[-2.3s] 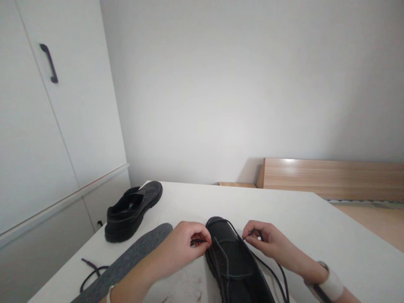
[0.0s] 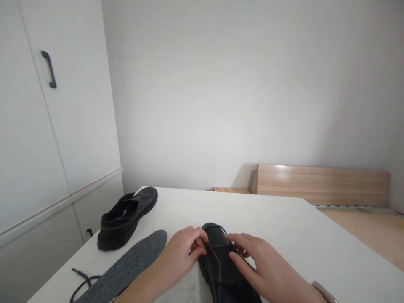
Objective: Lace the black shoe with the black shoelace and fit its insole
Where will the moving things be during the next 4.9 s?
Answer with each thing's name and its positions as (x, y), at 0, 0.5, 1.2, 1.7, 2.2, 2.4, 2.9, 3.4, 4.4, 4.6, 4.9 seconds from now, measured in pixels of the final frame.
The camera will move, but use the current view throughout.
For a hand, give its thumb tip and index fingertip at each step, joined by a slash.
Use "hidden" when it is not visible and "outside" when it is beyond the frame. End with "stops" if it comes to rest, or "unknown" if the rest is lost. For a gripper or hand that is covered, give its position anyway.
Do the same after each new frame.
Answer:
black leather shoe: (226, 268) (216, 273) (222, 285) outside outside outside outside (231, 302) (226, 278) stops
black shoelace: (222, 230) (218, 234) (211, 240) (227, 251) (278, 269) hidden hidden hidden hidden (243, 262) (229, 252)
left hand: (202, 250)/(210, 245) (201, 249)/(211, 243) (199, 266)/(200, 261) (190, 237)/(211, 205) (209, 258)/(221, 241) (232, 274)/(221, 236) (225, 267)/(218, 235) (227, 261)/(227, 241) (324, 232)/(327, 222) (248, 186)/(257, 203) (198, 217)/(199, 225)
right hand: (233, 251)/(224, 241) (223, 242)/(213, 244) (215, 238)/(212, 241) (265, 249)/(265, 261) unknown

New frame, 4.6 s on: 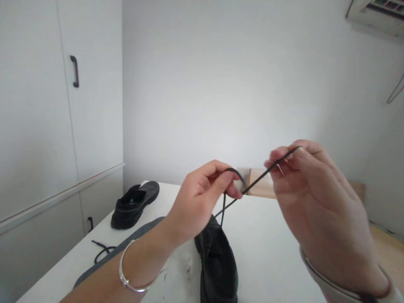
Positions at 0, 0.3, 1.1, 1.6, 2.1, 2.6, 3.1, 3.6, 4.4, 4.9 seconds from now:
black leather shoe: (217, 261) (217, 261) (217, 261) (217, 261) (217, 261) (217, 261) (215, 246) (215, 245) (223, 237) (223, 237)
black shoelace: (227, 205) (220, 225) (217, 223) (215, 224) (216, 225) (215, 225) (214, 224) (216, 224) (225, 214) (231, 205)
left hand: (233, 173)/(236, 182) (199, 201)/(199, 208) (175, 181)/(177, 186) (152, 185)/(153, 189) (190, 216)/(193, 222) (194, 231)/(197, 238) (195, 228)/(201, 236) (213, 237)/(213, 233) (215, 185)/(218, 192) (238, 177)/(235, 180)
right hand: (293, 147)/(298, 152) (289, 186)/(295, 200) (282, 198)/(280, 200) (295, 215)/(294, 218) (243, 220)/(239, 224) (228, 228)/(226, 233) (228, 231)/(221, 234) (228, 242)/(215, 235) (236, 195)/(234, 198) (238, 177)/(236, 178)

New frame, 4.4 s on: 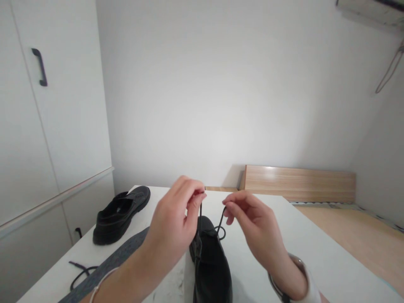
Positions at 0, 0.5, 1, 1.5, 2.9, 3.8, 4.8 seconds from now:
black leather shoe: (211, 263) (211, 263) (211, 263) (211, 263) (210, 257) (211, 259) (214, 254)
black shoelace: (215, 230) (218, 225) (217, 220) (209, 236) (208, 236) (210, 237) (224, 231)
left hand: (202, 196)/(205, 203) (226, 186)/(223, 191) (226, 191)/(227, 184) (144, 210)/(147, 211) (193, 244)/(198, 248) (196, 248)/(206, 251) (224, 215)/(226, 220)
right hand: (227, 204)/(225, 207) (226, 187)/(223, 190) (232, 193)/(229, 195) (282, 217)/(281, 221) (225, 243)/(221, 249) (225, 251)/(213, 252) (227, 217)/(222, 218)

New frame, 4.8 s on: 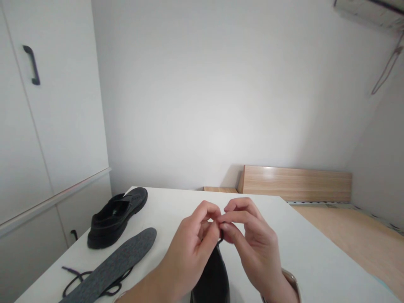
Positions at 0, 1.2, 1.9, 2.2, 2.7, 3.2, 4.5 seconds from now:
black leather shoe: (213, 273) (213, 273) (213, 273) (213, 273) (207, 259) stops
black shoelace: (220, 236) (206, 240) (206, 243) (206, 243) (207, 243) (208, 243) (208, 247)
left hand: (221, 219)/(222, 223) (186, 226)/(195, 227) (191, 246)/(195, 247) (190, 251)/(196, 257) (194, 250)/(199, 258) (191, 261)/(206, 256) (213, 245)/(217, 248)
right hand: (223, 221)/(219, 222) (236, 215)/(234, 219) (226, 250)/(224, 256) (227, 251)/(224, 256) (223, 250)/(215, 258) (224, 262)/(208, 262) (212, 233)/(215, 236)

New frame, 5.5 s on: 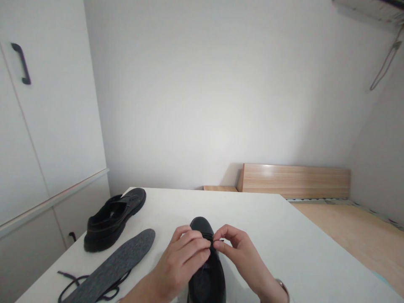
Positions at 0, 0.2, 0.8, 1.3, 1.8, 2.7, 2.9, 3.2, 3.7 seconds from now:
black leather shoe: (208, 266) (208, 266) (208, 266) (208, 266) (208, 266) (208, 266) (206, 259) (206, 259) (221, 264)
black shoelace: (211, 242) (206, 244) (212, 245) (211, 246) (218, 253) (205, 248) (205, 249) (206, 251) (218, 249)
left hand: (207, 252)/(212, 256) (195, 244)/(194, 255) (219, 243)/(216, 255) (211, 247)/(211, 251) (211, 248)/(215, 261) (197, 250)/(197, 258) (196, 265)/(202, 236) (187, 261)/(200, 238) (170, 245)/(171, 220)
right hand: (212, 243)/(215, 244) (223, 240)/(226, 246) (210, 244)/(212, 243) (222, 255)/(219, 260) (214, 243)/(208, 244) (217, 254)/(215, 252) (211, 270)/(207, 239) (222, 275)/(212, 236) (233, 254)/(229, 254)

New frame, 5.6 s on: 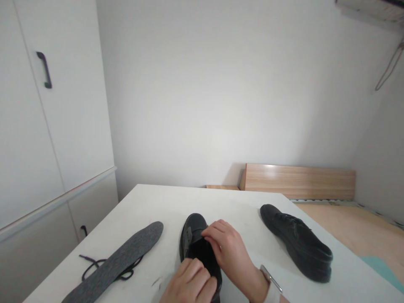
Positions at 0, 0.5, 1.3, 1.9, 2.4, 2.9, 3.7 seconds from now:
black leather shoe: (199, 251) (209, 260) (216, 266) (210, 267) (200, 259) stops
gray insole: (116, 264) (131, 261) (236, 207) (237, 258) hidden hidden hidden
left hand: (220, 300)/(215, 281) (136, 239)/(139, 233) (218, 256)/(211, 230) (199, 229)/(210, 230) (197, 241)/(209, 222) (197, 239)/(210, 222) (199, 236)/(207, 212)
right hand: (210, 237)/(201, 239) (215, 230)/(210, 232) (243, 229)/(237, 227) (264, 274)/(260, 288) (210, 250)/(207, 253) (207, 256)/(205, 255) (217, 275)/(211, 268)

